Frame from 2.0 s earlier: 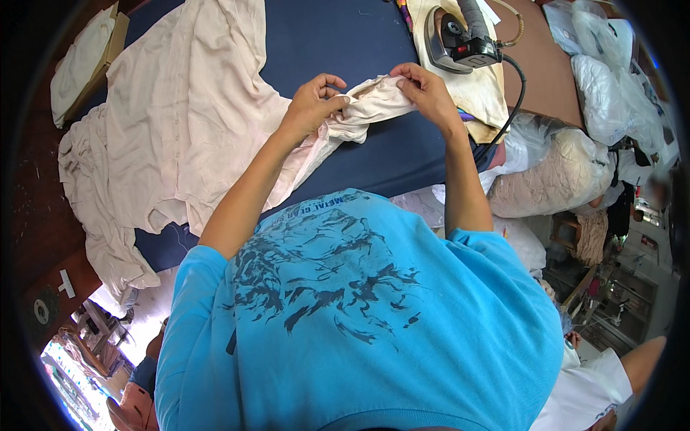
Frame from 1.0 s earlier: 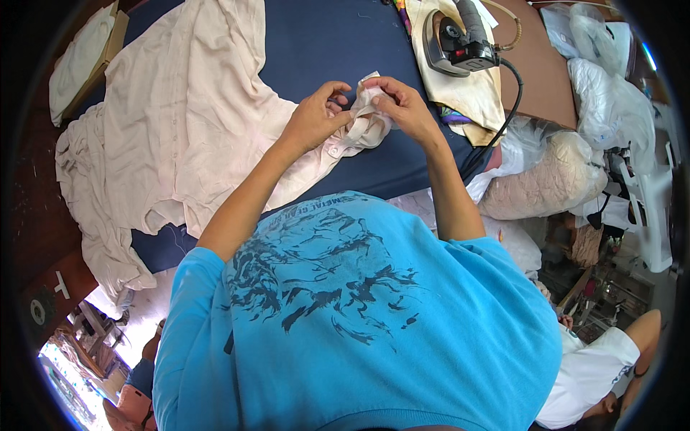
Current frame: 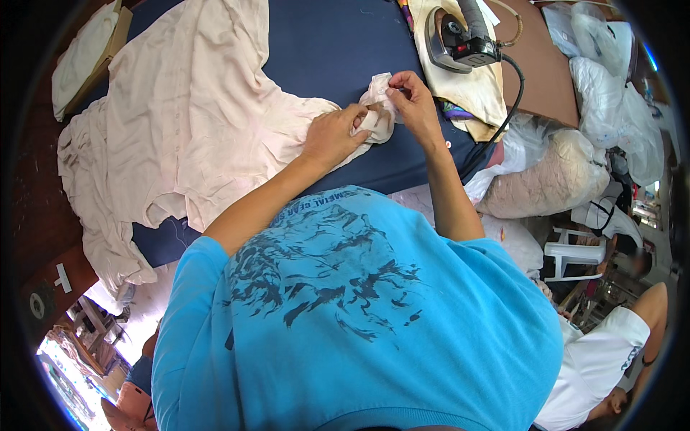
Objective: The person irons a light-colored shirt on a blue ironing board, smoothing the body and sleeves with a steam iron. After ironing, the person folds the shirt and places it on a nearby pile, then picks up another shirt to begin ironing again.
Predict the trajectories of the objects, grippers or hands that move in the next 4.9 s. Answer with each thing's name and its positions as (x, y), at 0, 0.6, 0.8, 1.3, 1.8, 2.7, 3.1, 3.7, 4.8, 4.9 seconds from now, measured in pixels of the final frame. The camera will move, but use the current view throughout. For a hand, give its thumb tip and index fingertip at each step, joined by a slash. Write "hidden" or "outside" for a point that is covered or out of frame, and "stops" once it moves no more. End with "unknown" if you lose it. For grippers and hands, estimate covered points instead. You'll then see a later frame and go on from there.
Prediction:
pale pink long-sleeved shirt: (205, 116) (207, 114) (206, 115) (206, 114) (206, 113) (207, 111) (206, 113) (191, 112) (201, 110) (203, 108)
left hand: (368, 133)/(361, 112) (363, 129)/(372, 105) (361, 119)/(367, 101) (356, 121)/(352, 95) (340, 104)/(343, 90) (311, 98)/(301, 73) (291, 131)/(283, 99) (251, 89)/(236, 57) (212, 191)/(211, 184) (216, 189)/(213, 181)
right hand: (388, 91)/(389, 85) (374, 112)/(373, 113) (379, 105)/(375, 105) (396, 98)/(391, 96) (373, 105)/(377, 91) (387, 83)/(388, 67) (419, 70)/(410, 68) (400, 81)/(403, 60) (422, 74)/(418, 59) (424, 73)/(420, 58)

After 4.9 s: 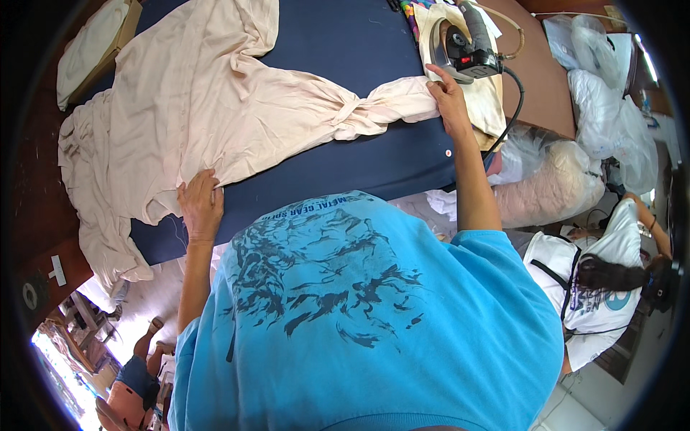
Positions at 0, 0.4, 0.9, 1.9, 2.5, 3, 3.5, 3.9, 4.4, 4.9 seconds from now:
left hand: (218, 188)/(215, 180) (251, 172)/(246, 154) (305, 106)/(305, 83) (348, 98)/(349, 84) (354, 119)/(355, 103) (329, 126)/(328, 113) (338, 116)/(340, 105) stops
right hand: (428, 83)/(425, 68) (423, 96)/(419, 81) (398, 94)/(391, 78) (415, 90)/(424, 77) (408, 122)/(408, 115) (350, 118)/(345, 110) (352, 108)/(348, 107) (350, 108)/(351, 105) (348, 109)/(347, 109) (348, 109)/(348, 112)

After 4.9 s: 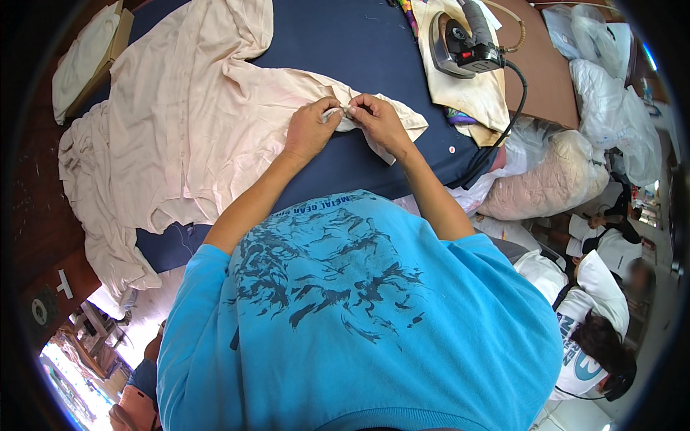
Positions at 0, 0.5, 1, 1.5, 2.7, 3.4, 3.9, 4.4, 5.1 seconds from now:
left hand: (341, 113)/(337, 107) (352, 136)/(352, 127) (377, 105)/(378, 93) (377, 119)/(381, 111) (380, 119)/(379, 112) (378, 118)/(372, 117) (379, 121)/(376, 115) (323, 107)/(324, 88) (311, 103)/(307, 84)
right hand: (349, 109)/(348, 112) (358, 89)/(358, 93) (398, 94)/(394, 93) (403, 122)/(400, 115) (401, 125)/(404, 127) (394, 125)/(395, 125) (391, 114)/(391, 101) (413, 111)/(411, 103) (442, 136)/(437, 130)

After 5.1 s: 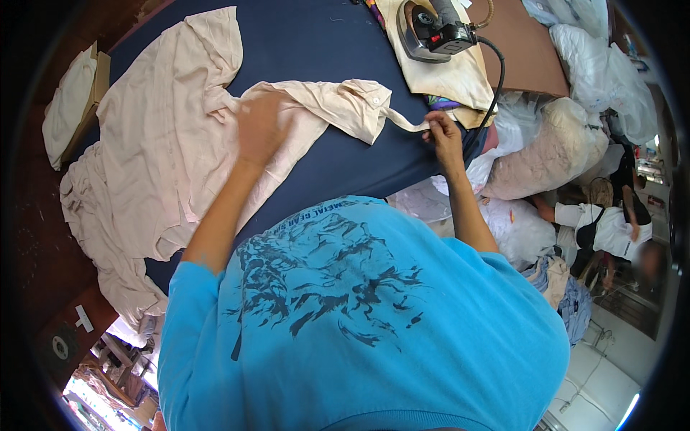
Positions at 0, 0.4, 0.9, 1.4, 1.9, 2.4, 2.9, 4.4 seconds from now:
pale pink long-sleeved shirt: (194, 140) (195, 138) (192, 142) (195, 138) (186, 153) (175, 148) stops
left hand: (290, 114)/(284, 96) (272, 181)/(278, 168) (242, 183)/(242, 171) (377, 115)/(376, 85) (320, 115)/(320, 109) (328, 117)/(323, 110) (327, 113)/(320, 113) (332, 107)/(328, 108)
right hand: (427, 125)/(421, 120) (375, 106)/(384, 110) (407, 85)/(403, 82) (415, 100)/(417, 91) (337, 101)/(340, 95) (330, 105)/(333, 104) (326, 97)/(326, 100) (338, 100)/(336, 99)

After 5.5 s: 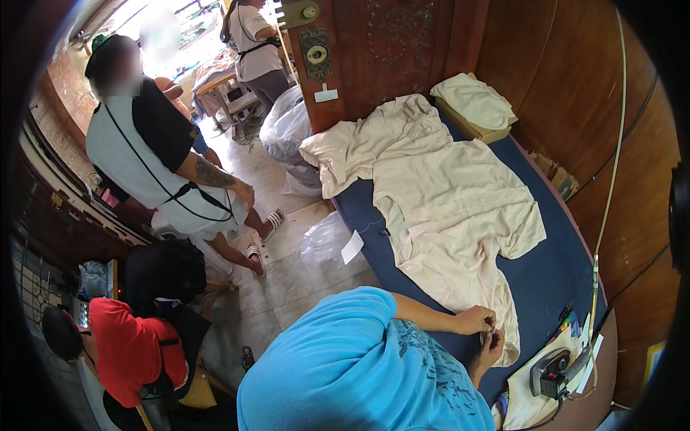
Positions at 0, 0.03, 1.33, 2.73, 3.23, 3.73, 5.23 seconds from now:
pale pink long-sleeved shirt: (453, 215) (452, 215) (468, 236) (452, 216) stops

